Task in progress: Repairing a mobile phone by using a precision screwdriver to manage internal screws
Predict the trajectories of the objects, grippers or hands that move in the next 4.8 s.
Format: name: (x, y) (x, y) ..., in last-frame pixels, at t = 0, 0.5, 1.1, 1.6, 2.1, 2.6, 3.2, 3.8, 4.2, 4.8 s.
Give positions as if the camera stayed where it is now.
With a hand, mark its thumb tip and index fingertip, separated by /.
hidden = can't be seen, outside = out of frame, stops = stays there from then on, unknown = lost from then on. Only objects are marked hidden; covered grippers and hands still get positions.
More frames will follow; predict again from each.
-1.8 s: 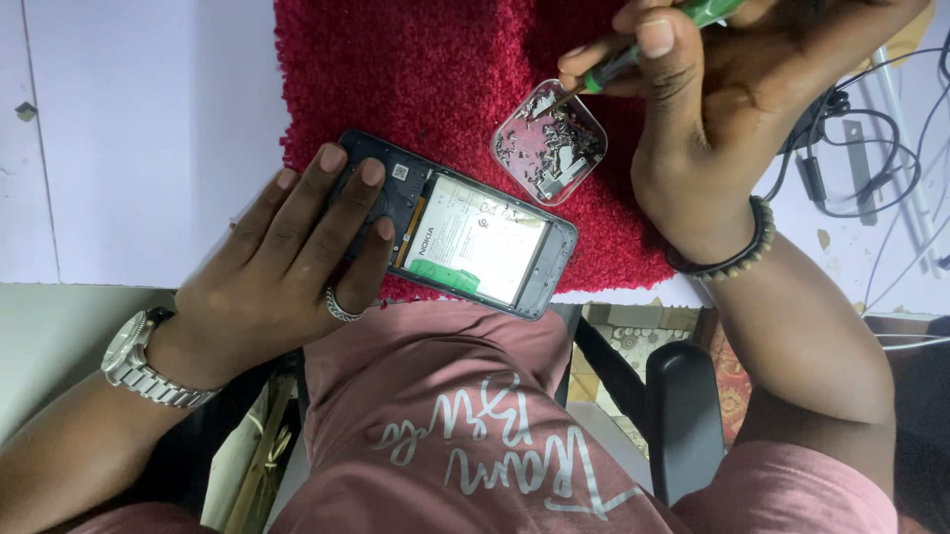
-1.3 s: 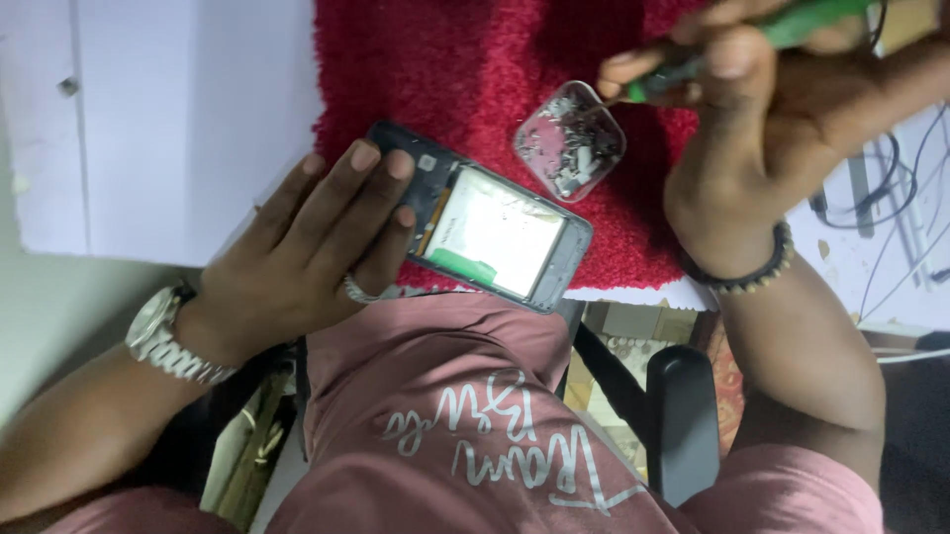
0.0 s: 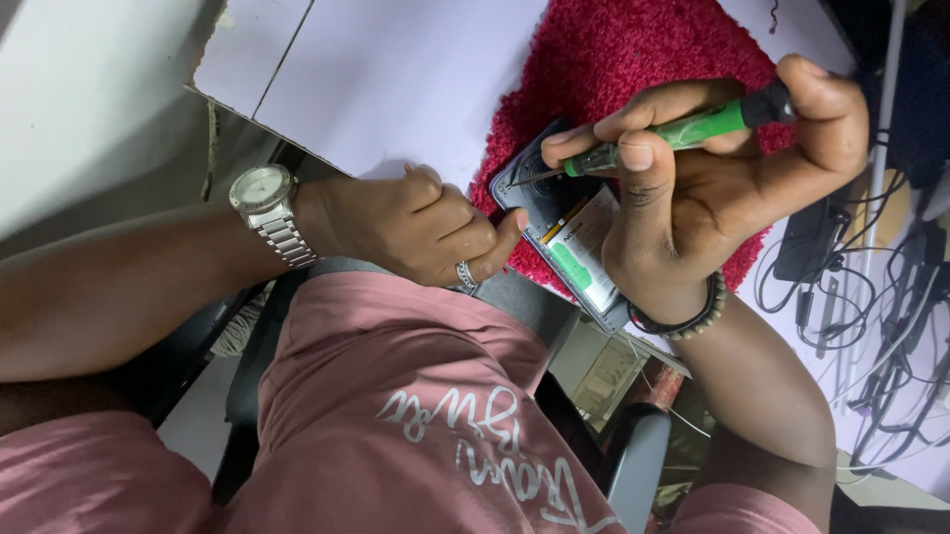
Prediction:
green and black precision screwdriver: (671, 136) (663, 161) (644, 194) (664, 156) (708, 105) (698, 99) (692, 129) (690, 143) (687, 153) (689, 153)
left hand: (502, 225)/(517, 216) (502, 229)/(519, 215) (496, 225)/(519, 209) (506, 225)/(511, 212) (507, 189)/(501, 144) (524, 174)/(495, 179) (527, 180)/(486, 178) (526, 174)/(486, 183) (527, 179)/(495, 178) (537, 207)/(500, 171)
right hand: (649, 125)/(782, 81) (629, 153)/(774, 126) (612, 212)/(758, 206) (627, 132)/(830, 113) (690, 85)/(826, 46) (697, 74)/(828, 39) (665, 125)/(831, 87) (671, 129)/(847, 99) (660, 140)/(850, 113) (664, 140)/(847, 117)

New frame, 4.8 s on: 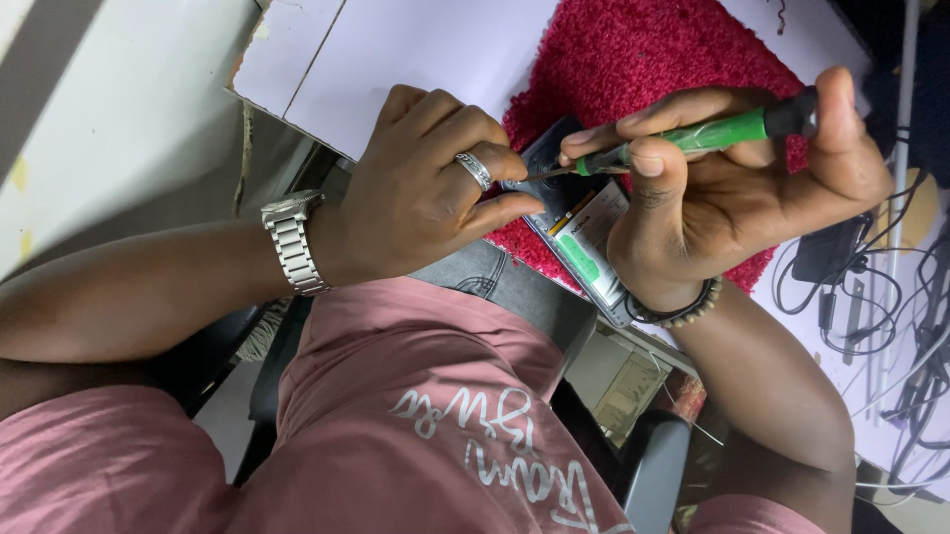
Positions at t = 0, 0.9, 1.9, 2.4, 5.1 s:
Nokia phone with back cover removed: (579, 223) (570, 221) (570, 236) (568, 239) (591, 219)
green and black precision screwdriver: (686, 141) (657, 118) (584, 179) (588, 177) (838, 161)
left hand: (548, 204)/(512, 169) (434, 275)/(487, 173) (523, 273)/(550, 203) (499, 229)/(548, 204) (571, 284)/(608, 250)
right hand: (664, 131)/(830, 98) (636, 102)/(790, 51) (555, 201)/(558, 130) (551, 200)/(528, 121) (904, 124)/outside

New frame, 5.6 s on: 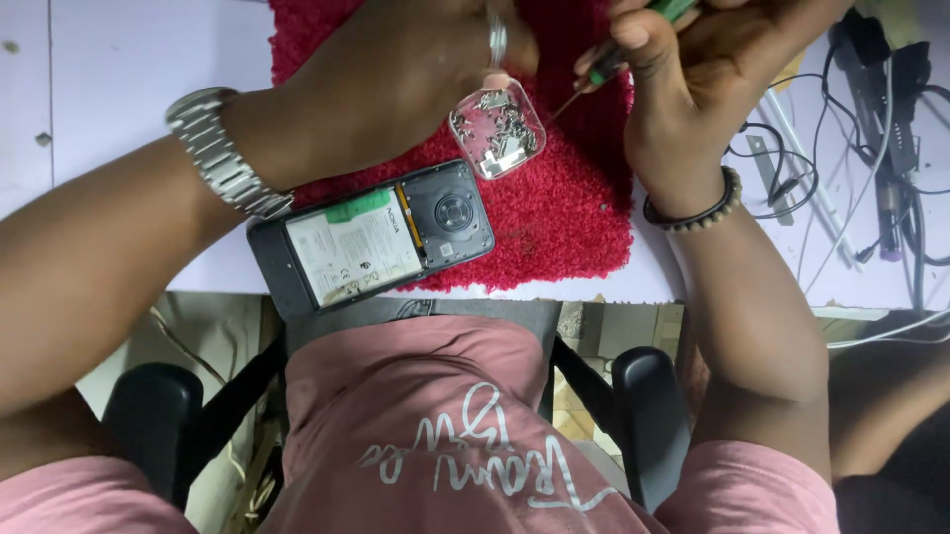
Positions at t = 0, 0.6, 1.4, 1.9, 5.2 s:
green and black precision screwdriver: (631, 42) (631, 50) (620, 52) (597, 29) (505, 242)
left hand: (512, 86)/(522, 53) (510, 138)/(513, 137) (474, 91)/(519, 66) (440, 65)/(487, 73) (390, 117)/(391, 98)
right hand: (627, 0)/outside (632, 4)/outside (577, 28)/outside (537, 47)/outside (491, 290)/(534, 256)

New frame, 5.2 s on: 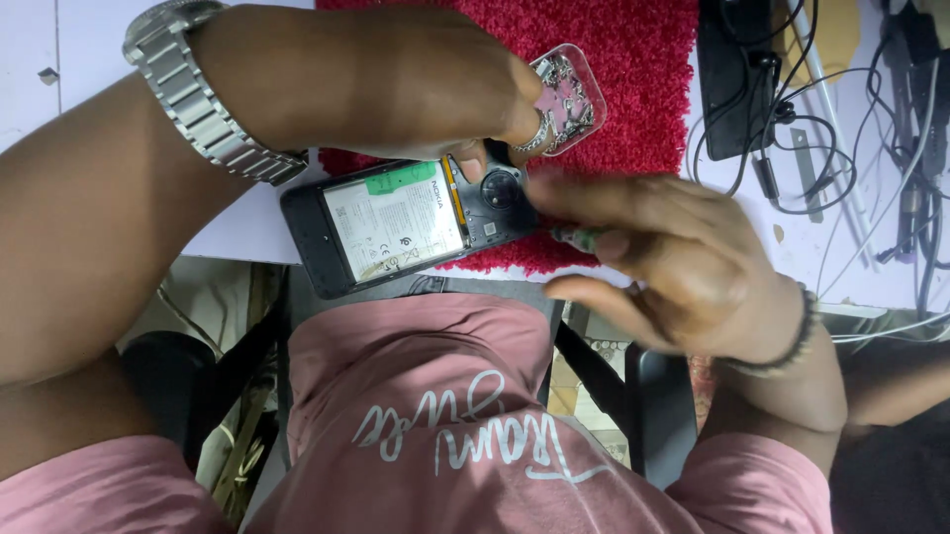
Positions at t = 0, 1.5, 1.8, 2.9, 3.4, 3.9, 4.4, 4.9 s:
Nokia phone with back cover removed: (410, 217) (431, 216) stops
green and black precision screwdriver: (582, 239) (674, 45) (656, 46) (651, 41) (660, 40) (659, 39) (666, 37) (724, 50)
small clear container of screws: (558, 101) (567, 102) (561, 103) (567, 102) (587, 108) (583, 114) stops
left hand: (440, 89)/(445, 68) (538, 96)/(580, 69) (475, 16)/(487, 67) (522, 46)/(551, 73) (583, 114)/(569, 92) (583, 103)/(563, 93) (559, 87)/(579, 71) (591, 77)/(580, 85)
right hand: (558, 287)/(617, 257) outside (646, 15)/outside (618, 22)/outside outside outside outside (668, 40)/outside

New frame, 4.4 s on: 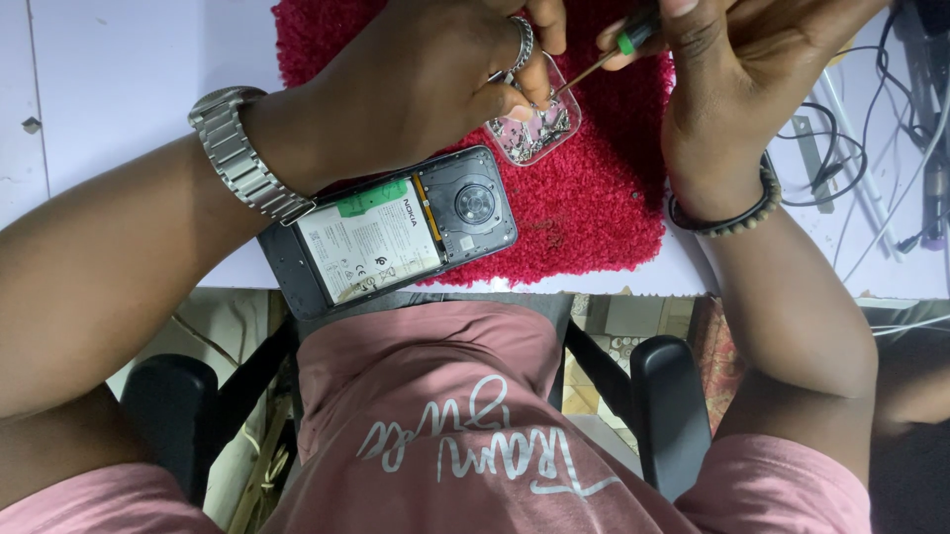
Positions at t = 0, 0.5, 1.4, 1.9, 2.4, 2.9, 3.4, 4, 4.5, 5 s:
green and black precision screwdriver: (638, 31) (689, 43) (584, 129) (595, 131) (606, 116) (606, 104) (642, 124) (686, 109) (667, 144) (655, 171)
left hand: (521, 94)/(538, 77) (550, 83)/(540, 91) (529, 96)/(521, 120) (526, 74)/(509, 92) (527, 93)/(515, 120) (538, 78)/(532, 90) (541, 63)/(488, 109) (572, 78)/(553, 99) (577, 93)/(545, 91) (562, 94)/(528, 130)
right hand: outside (629, 37)/outside (546, 98)/(568, 84) (546, 83)/(564, 79) (576, 96)/(576, 97) (565, 88)/(551, 76) (558, 109)/(573, 99) (590, 98)/(600, 100) (590, 107)/(603, 110) (589, 124)/(602, 124)

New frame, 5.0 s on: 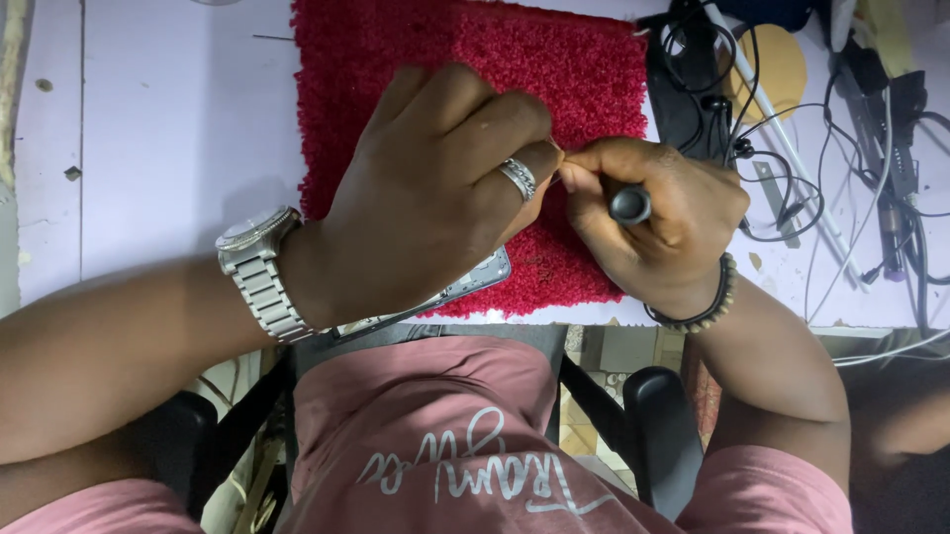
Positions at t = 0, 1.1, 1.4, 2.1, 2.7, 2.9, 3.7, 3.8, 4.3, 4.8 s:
green and black precision screwdriver: (629, 206) (631, 187) (628, 191) (588, 223) (620, 182) (589, 214) (573, 225) (585, 222) (608, 190) (626, 140)
left hand: (545, 141)/(516, 172) (549, 179)/(536, 198) (537, 198)/(537, 198) (532, 162)/(532, 163) (509, 152)/(514, 150) (521, 151)/(521, 144) (496, 170)/(503, 188) (503, 165)/(506, 185) (506, 160)/(498, 177) (556, 202)/(566, 156)
right hand: (570, 166)/(581, 166) (565, 183)/(582, 179) (559, 185)/(572, 188) (550, 152)/(570, 155) (582, 143)/(586, 149) (536, 162)/(555, 148) (538, 170)/(562, 176) (550, 174)/(568, 167) (557, 168)/(561, 167) (578, 174)/(571, 166)

